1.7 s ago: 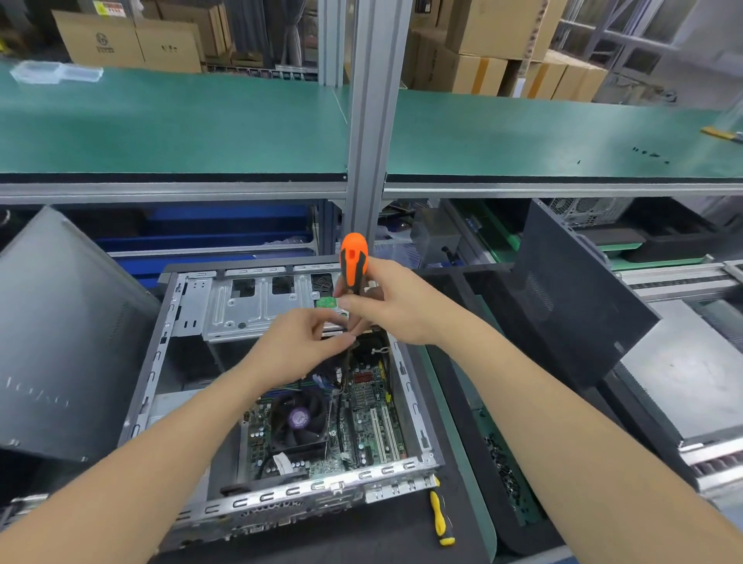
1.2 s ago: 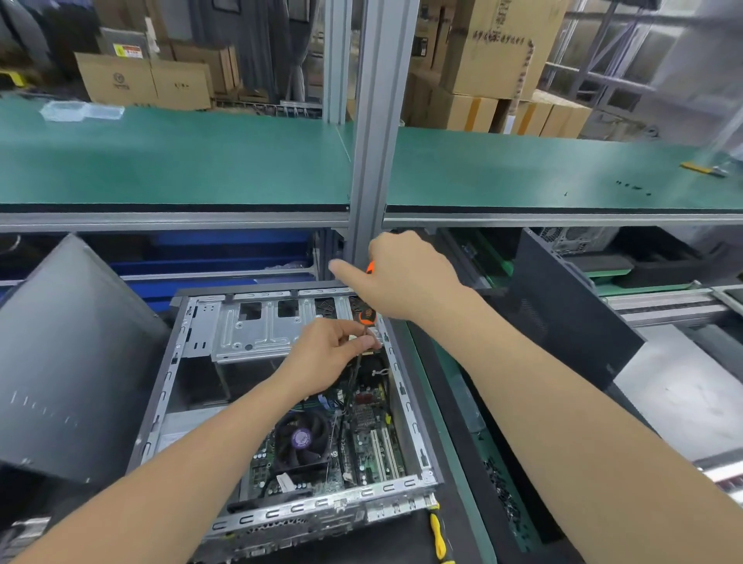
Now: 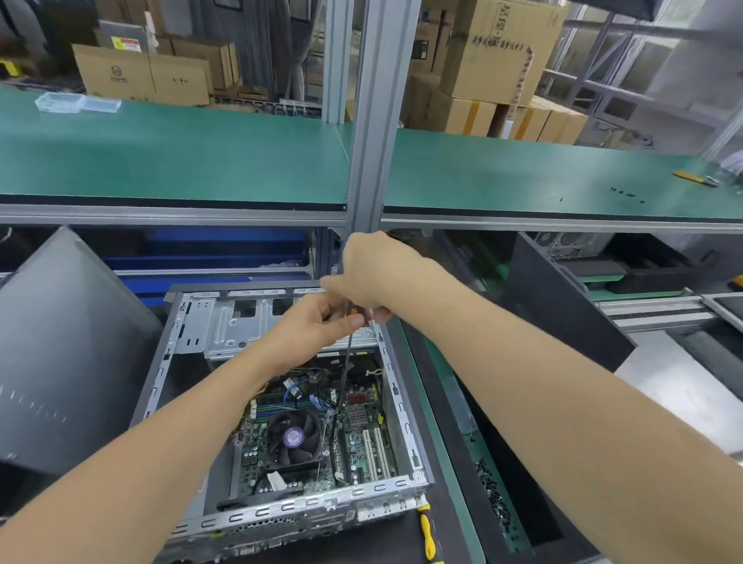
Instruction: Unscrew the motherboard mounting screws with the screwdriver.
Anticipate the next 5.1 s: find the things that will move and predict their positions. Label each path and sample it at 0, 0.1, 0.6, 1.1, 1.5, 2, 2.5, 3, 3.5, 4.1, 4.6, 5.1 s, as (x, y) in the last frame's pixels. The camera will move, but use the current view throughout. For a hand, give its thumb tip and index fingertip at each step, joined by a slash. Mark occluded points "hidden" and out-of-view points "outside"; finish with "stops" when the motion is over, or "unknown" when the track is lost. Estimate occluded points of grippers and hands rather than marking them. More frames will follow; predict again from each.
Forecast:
orange and black screwdriver: (353, 316) (350, 316) (345, 315) (349, 323) (334, 312) (329, 313) (334, 319) (355, 321) (356, 322) (352, 320) stops
left hand: (367, 312)/(371, 310) (361, 311)/(372, 306) (361, 303)/(367, 299) (348, 327)/(352, 336) (349, 312)/(342, 319) (344, 314)/(349, 322) (348, 326)/(336, 330) (359, 313)/(365, 326) (361, 318)/(373, 318) (357, 320)/(368, 320) (362, 324)/(369, 316) (356, 322)/(362, 322)
right hand: (332, 277)/(364, 280) (339, 277)/(358, 282) (337, 291)/(353, 289) (326, 243)/(346, 278) (304, 274)/(337, 273) (297, 245)/(307, 271) (308, 267)/(333, 286) (337, 276)/(373, 279) (335, 283)/(364, 285) (357, 312)/(346, 306) (330, 277)/(361, 286) (358, 312)/(347, 310)

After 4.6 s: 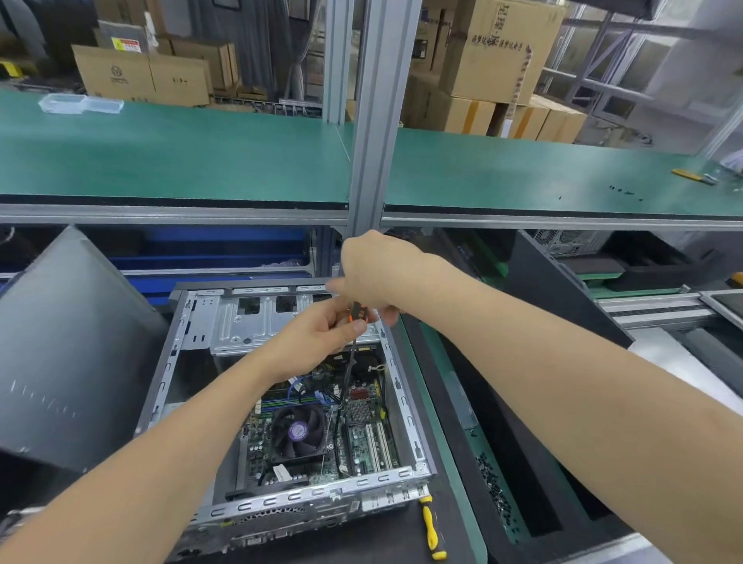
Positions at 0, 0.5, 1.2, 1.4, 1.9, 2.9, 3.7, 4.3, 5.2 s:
right hand: (334, 273)/(364, 282) (361, 307)/(350, 306) (353, 292)/(366, 296) (362, 306)/(349, 302) (320, 267)/(371, 267) (320, 268)/(372, 263) (365, 295)/(349, 297) (347, 287)/(369, 295) (332, 280)/(357, 274)

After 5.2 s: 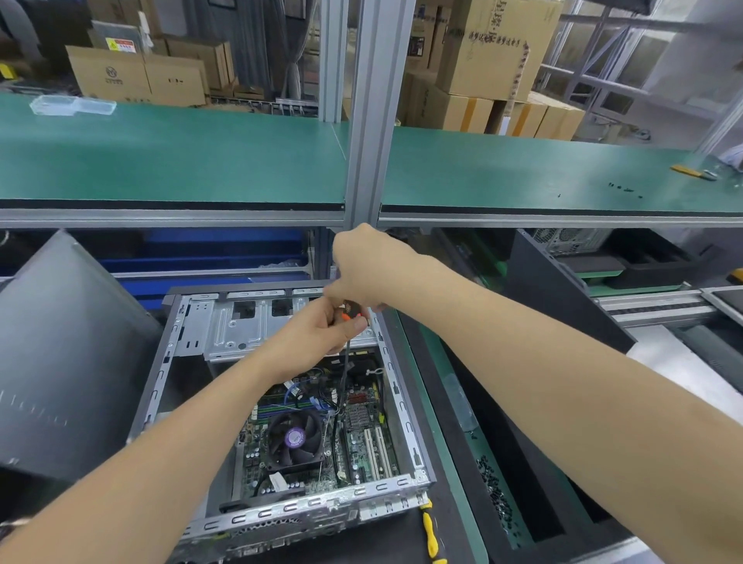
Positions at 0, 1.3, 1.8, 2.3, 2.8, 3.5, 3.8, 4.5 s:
orange and black screwdriver: (351, 320) (397, 265) (384, 290) (381, 316) (385, 319) (389, 314) (387, 315) (391, 306)
left hand: (363, 317)/(368, 311) (366, 418)/(354, 409) (322, 385)/(321, 387) (374, 349)/(377, 347) (377, 343)/(379, 348) (387, 341)/(392, 349) (390, 341)/(392, 351) (403, 311)/(396, 320)
right hand: (327, 284)/(352, 278) (387, 247)/(389, 273) (374, 267)/(388, 285) (371, 292)/(387, 311) (377, 296)/(392, 316) (378, 301)/(401, 311) (379, 266)/(393, 265) (402, 305)/(391, 298)

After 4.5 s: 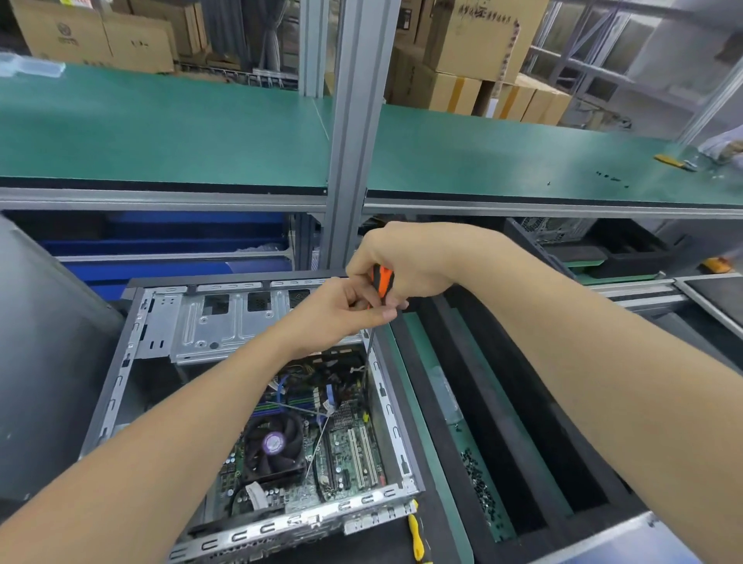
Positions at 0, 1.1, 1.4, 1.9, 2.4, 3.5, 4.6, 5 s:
left hand: (391, 309)/(384, 319) (380, 305)/(387, 311) (388, 311)/(392, 315) (379, 301)/(383, 303) (386, 302)/(392, 303) (377, 304)/(382, 310) (382, 308)/(393, 310) (379, 311)/(392, 301)
right hand: (391, 304)/(379, 298) (357, 288)/(371, 284) (331, 238)/(374, 251) (354, 268)/(369, 265) (338, 261)/(383, 264) (372, 304)/(362, 293) (325, 259)/(386, 269) (361, 289)/(377, 292)

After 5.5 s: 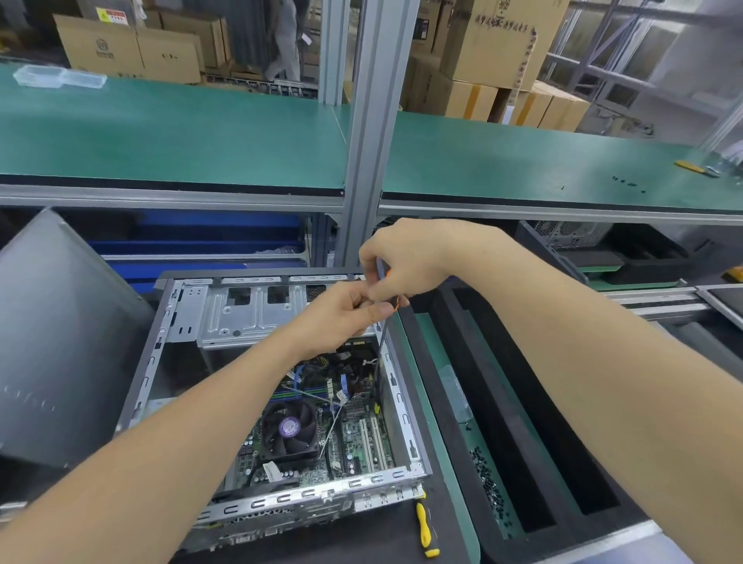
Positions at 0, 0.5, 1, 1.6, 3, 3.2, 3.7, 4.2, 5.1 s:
orange and black screwdriver: (389, 302) (383, 301) (386, 306) (384, 299) (363, 293) (365, 294) (369, 306) (371, 306) (365, 315)
left hand: (390, 302)/(403, 302) (388, 304)/(400, 297) (388, 305)/(401, 305) (389, 304)/(402, 295) (343, 359)/(350, 365) (344, 373)/(352, 375) (359, 347)/(366, 340) (358, 342)/(366, 338) (377, 345)/(371, 346)
right hand: (374, 289)/(381, 286) (372, 280)/(388, 287) (392, 285)/(380, 297) (376, 277)/(384, 280) (346, 276)/(364, 291) (349, 274)/(368, 290) (353, 286)/(368, 302) (354, 285)/(366, 300) (352, 296)/(363, 288)

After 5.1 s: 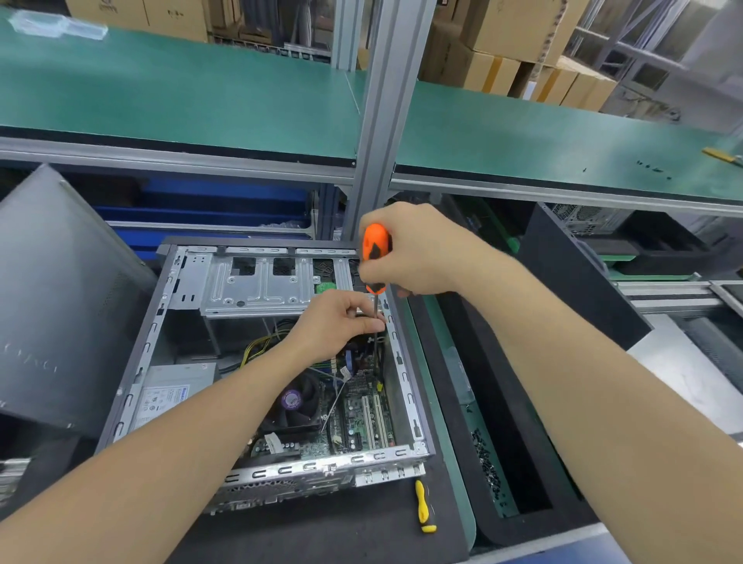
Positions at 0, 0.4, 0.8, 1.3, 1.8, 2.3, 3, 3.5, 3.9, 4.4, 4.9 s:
orange and black screwdriver: (375, 291) (386, 294) (388, 298) (382, 298) (379, 295) (366, 293) (378, 264) (377, 283) stops
left hand: (384, 322)/(378, 324) (397, 303)/(377, 307) (403, 310)/(379, 312) (391, 304)/(365, 316) (394, 296)/(368, 303) (386, 306)/(387, 311) (341, 358)/(353, 354) stops
right hand: (363, 270)/(375, 261) (402, 269)/(380, 288) (346, 263)/(402, 265) (381, 280)/(373, 290) (346, 244)/(377, 238) (366, 283)/(351, 272) (366, 263)/(375, 271) (366, 280)/(371, 287) (367, 279)/(372, 284) stops

